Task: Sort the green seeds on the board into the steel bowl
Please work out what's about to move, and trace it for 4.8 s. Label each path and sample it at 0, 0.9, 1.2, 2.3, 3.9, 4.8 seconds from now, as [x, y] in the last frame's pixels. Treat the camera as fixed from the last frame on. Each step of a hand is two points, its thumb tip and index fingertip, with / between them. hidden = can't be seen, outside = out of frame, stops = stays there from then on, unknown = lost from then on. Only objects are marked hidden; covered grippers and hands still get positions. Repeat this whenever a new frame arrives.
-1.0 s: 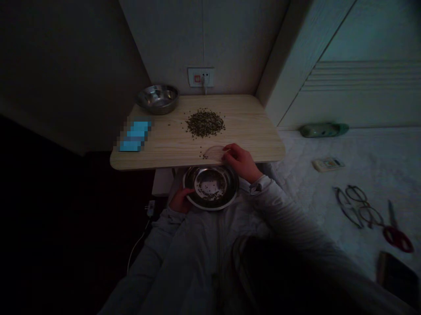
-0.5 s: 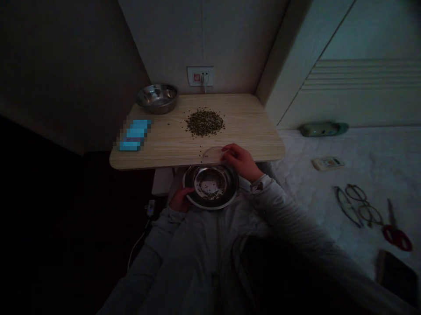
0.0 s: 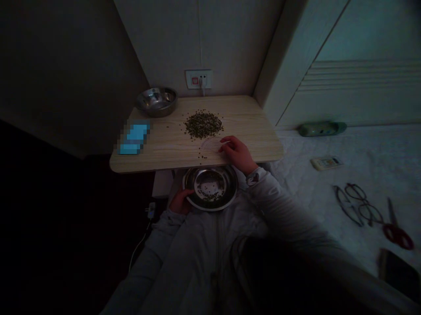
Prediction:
clear plastic scraper: [211, 145] [207, 150] [206, 150] [207, 147] [202, 153] [203, 155]
left hand: [196, 191]/[196, 187] [192, 193]/[191, 182] [192, 192]/[192, 183] [191, 191]/[189, 189] [189, 191]/[188, 190] [188, 190]/[191, 188]
right hand: [223, 148]/[220, 144] [217, 151]/[213, 146] [216, 152]/[213, 148] [217, 149]/[213, 145] [213, 153]/[209, 150] [213, 155]/[208, 150]

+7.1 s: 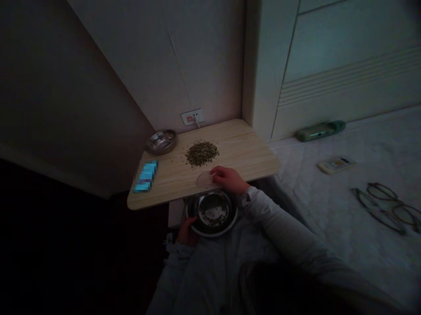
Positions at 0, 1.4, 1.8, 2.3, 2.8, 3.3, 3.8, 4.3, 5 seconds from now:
clear plastic scraper: [205, 179] [206, 171] [204, 177] [204, 181] [204, 184] [203, 187] [202, 184] [199, 172] [198, 175]
right hand: [214, 178]/[210, 175] [214, 172]/[211, 169] [213, 176]/[209, 173] [213, 180]/[209, 177] [212, 183]/[209, 181] [212, 185]/[208, 182] [210, 180]/[208, 178] [206, 170]/[207, 168] [208, 177]/[204, 176]

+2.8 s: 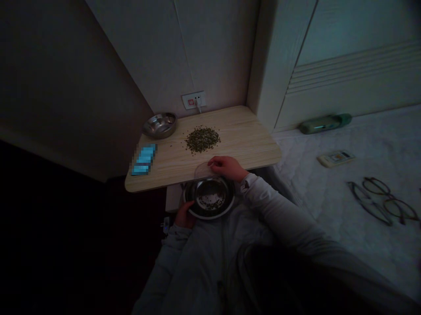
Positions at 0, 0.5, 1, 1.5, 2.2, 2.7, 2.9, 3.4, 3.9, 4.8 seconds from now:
large steel bowl: [209, 195] [209, 195] [209, 195] [208, 197] [211, 197] [211, 196] [212, 197] [213, 200] stops
clear plastic scraper: [203, 170] [203, 173] [201, 170] [199, 158] [198, 160] [192, 152] [192, 153] [194, 152] [192, 152] [186, 147]
right hand: [212, 169]/[208, 167] [211, 171]/[208, 169] [209, 166]/[208, 164] [206, 157]/[207, 154] [208, 164]/[204, 162] [200, 155]/[198, 154] [201, 155]/[198, 155] [200, 155]/[199, 154] [199, 155]/[200, 155] [193, 148]/[196, 150]

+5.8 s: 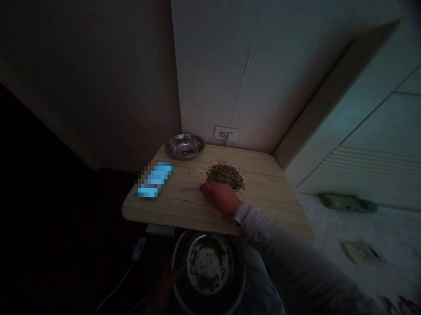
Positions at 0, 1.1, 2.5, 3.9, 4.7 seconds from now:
large steel bowl: [209, 271] [210, 265] [224, 265] hidden [222, 271]
clear plastic scraper: [192, 190] [208, 220] [232, 218] [244, 198] [247, 199]
left hand: [183, 264]/[185, 252] [186, 252]/[190, 242] [201, 251]/[199, 243] unknown
right hand: [203, 192]/[200, 192] [223, 215]/[214, 214] [247, 219]/[243, 220] [255, 202]/[253, 201] [258, 202]/[256, 203]

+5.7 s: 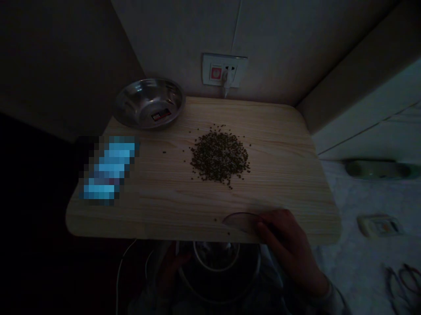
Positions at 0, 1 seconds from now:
clear plastic scraper: [241, 221] [218, 205]
right hand: [260, 227]/[257, 222] [234, 207]/[229, 205]

